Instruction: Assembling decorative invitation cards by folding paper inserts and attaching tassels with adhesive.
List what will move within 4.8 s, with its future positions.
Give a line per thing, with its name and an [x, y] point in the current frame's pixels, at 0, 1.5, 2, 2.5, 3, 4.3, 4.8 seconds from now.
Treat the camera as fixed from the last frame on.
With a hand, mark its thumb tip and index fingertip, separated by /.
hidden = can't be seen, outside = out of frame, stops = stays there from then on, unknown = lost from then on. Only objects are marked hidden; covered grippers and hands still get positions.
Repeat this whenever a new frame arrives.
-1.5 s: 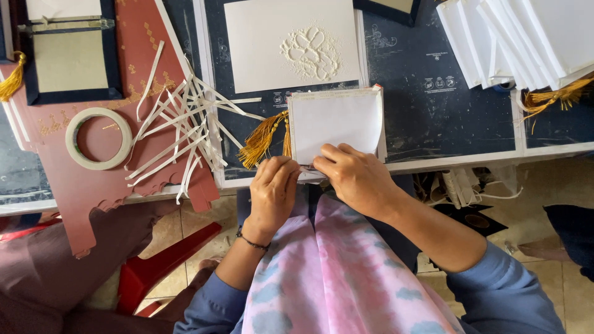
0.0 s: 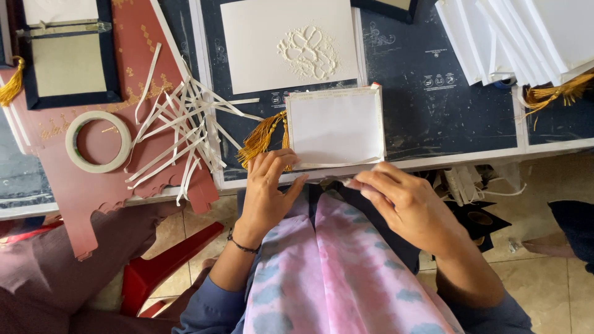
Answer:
pink utility knife: [357, 185] [311, 171] [386, 191] [402, 160] [403, 160] [438, 115] [442, 118]
white tape backing strip: [325, 166] [297, 158] [353, 179] [375, 168] [374, 174] [193, 137] hidden
left hand: [307, 175]/[297, 163] [288, 156]/[292, 158] [333, 190]/[324, 148] [382, 189]/[373, 175] [376, 191]/[372, 176] [206, 135]/[192, 122] [305, 162]/[289, 136]
right hand: [361, 188]/[348, 181] [324, 180]/[323, 177] [394, 193]/[386, 191] [408, 165]/[406, 161] [409, 165]/[404, 162] [450, 122]/[445, 107] [342, 100]/[348, 65]

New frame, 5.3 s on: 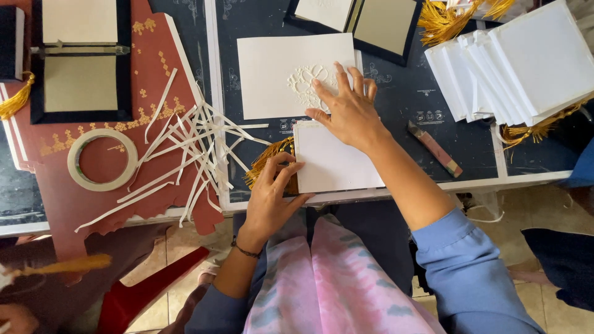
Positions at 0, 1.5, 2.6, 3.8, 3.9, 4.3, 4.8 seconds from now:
right hand: [307, 111]/[314, 84] [327, 211]/[301, 190] [320, 121]/[333, 93] [362, 204]/[348, 185] [366, 203]/[351, 187] [328, 208]/[317, 188] [382, 176]/[382, 148]

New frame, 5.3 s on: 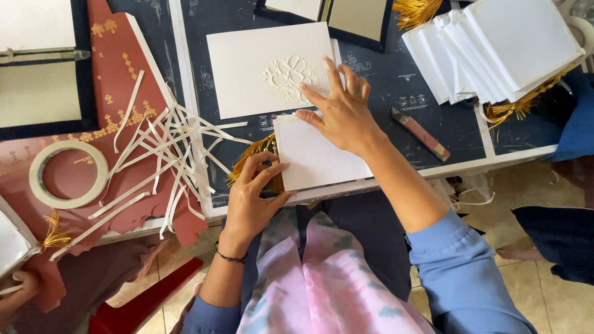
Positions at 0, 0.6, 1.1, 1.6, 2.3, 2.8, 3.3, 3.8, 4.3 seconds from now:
white booklet insert with gold tassel: [322, 151] [323, 148] [324, 147] [324, 147] [323, 147] [325, 147] [335, 106] [332, 89] [338, 124]
left hand: [295, 189]/[285, 166] [293, 189]/[286, 165] [295, 189]/[287, 165] [293, 188]/[286, 165] [290, 188]/[286, 164] [293, 184]/[288, 169] [280, 104]/[282, 96] [270, 77]/[275, 79] [311, 143]/[311, 140]
right hand: [299, 114]/[302, 87] [397, 181]/[377, 165] [387, 186]/[369, 172] [371, 191]/[360, 171] [335, 203]/[324, 178] [389, 179]/[386, 163] [402, 172]/[401, 153] [387, 130]/[401, 102] [373, 142]/[385, 126]

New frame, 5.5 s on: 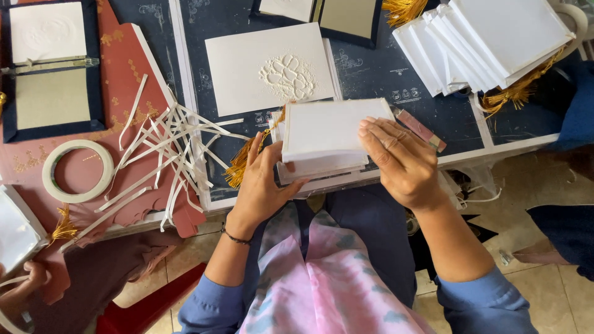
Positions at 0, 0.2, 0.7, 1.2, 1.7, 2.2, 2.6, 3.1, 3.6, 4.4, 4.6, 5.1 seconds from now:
pink utility knife: [418, 129] [418, 129] [418, 129] [411, 124] [399, 182] [362, 190] [409, 172] [394, 164] [380, 151] [287, 186] stops
white booklet insert with gold tassel: [336, 128] [350, 118] [330, 144] [319, 164] [343, 125] [340, 124] [323, 151] [318, 142] [316, 142] [310, 140] stops
left hand: [306, 178]/[288, 150] [295, 171]/[284, 157] [297, 164]/[291, 145] [281, 148]/[294, 138] [298, 118]/[302, 106] [295, 128]/[295, 114] [294, 136]/[298, 124] [299, 117]/[295, 109] [268, 126]/[268, 113] [270, 187]/[280, 182] stops
right hand: [368, 139]/[353, 134] [410, 136]/[400, 120] [363, 176]/[353, 159] [404, 132]/[412, 114] [399, 162]/[369, 160] [334, 186]/[335, 201] [382, 162]/[377, 162] [361, 164]/[368, 158] [387, 157]/[380, 139] [305, 200]/[286, 177] stops

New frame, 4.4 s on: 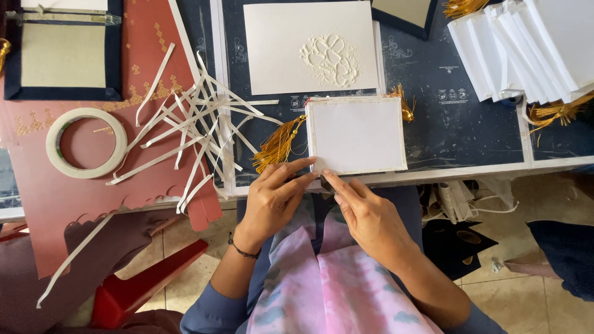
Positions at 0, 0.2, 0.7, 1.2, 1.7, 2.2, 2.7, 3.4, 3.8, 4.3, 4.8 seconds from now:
pink utility knife: [329, 184] [328, 183] [327, 184] [328, 184] [330, 183] [338, 181] [340, 182] [362, 178] [396, 175] [404, 179] [411, 183]
left hand: [306, 181]/[317, 177] [305, 181]/[316, 177] [304, 180]/[317, 178] [305, 182]/[318, 178] [306, 186]/[322, 181] [307, 183]/[320, 179] [326, 174]/[327, 169] [324, 179]/[319, 175] [324, 180]/[319, 174] [334, 185]/[337, 161] [400, 171]/[391, 168]
right hand: [339, 198]/[322, 171] [338, 198]/[322, 171] [339, 199]/[323, 172] [340, 200]/[323, 173] [338, 193]/[318, 166] [345, 197]/[337, 169] [349, 195]/[338, 170] [363, 197]/[360, 168] [393, 193]/[394, 167] [401, 192]/[402, 166] [406, 198]/[409, 172]

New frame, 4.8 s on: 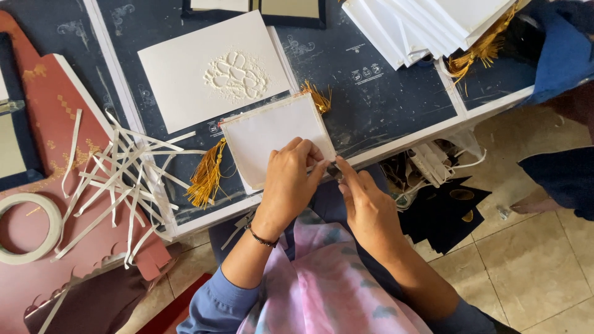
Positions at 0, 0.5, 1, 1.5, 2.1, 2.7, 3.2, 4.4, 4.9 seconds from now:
pink utility knife: [336, 173] [357, 161] [354, 161] [359, 162] [351, 153] [350, 153] [346, 155] [263, 180] [286, 178]
white booklet insert with gold tassel: [277, 139] [277, 139] [279, 138] [280, 138] [280, 138] [281, 138] [282, 137] [273, 143] [272, 153]
white tape backing strip: hidden hidden hidden [334, 160] [332, 159] [331, 160] [268, 164] [221, 211] [243, 219]
left hand: [328, 164]/[319, 163] [325, 160]/[320, 166] [328, 164]/[324, 166] [327, 161]/[326, 166] [329, 166]/[328, 169] [328, 162]/[324, 170] [260, 167]/[265, 174] [226, 244]/[229, 248] [280, 256]/[275, 257]
right hand: [343, 188]/[338, 162] [333, 165]/[339, 165] [333, 165]/[336, 164] [340, 166]/[339, 160] [358, 150]/[353, 152] [355, 154]/[354, 156] [353, 155]/[352, 165] [271, 182]/[254, 173] [276, 173]/[273, 181]

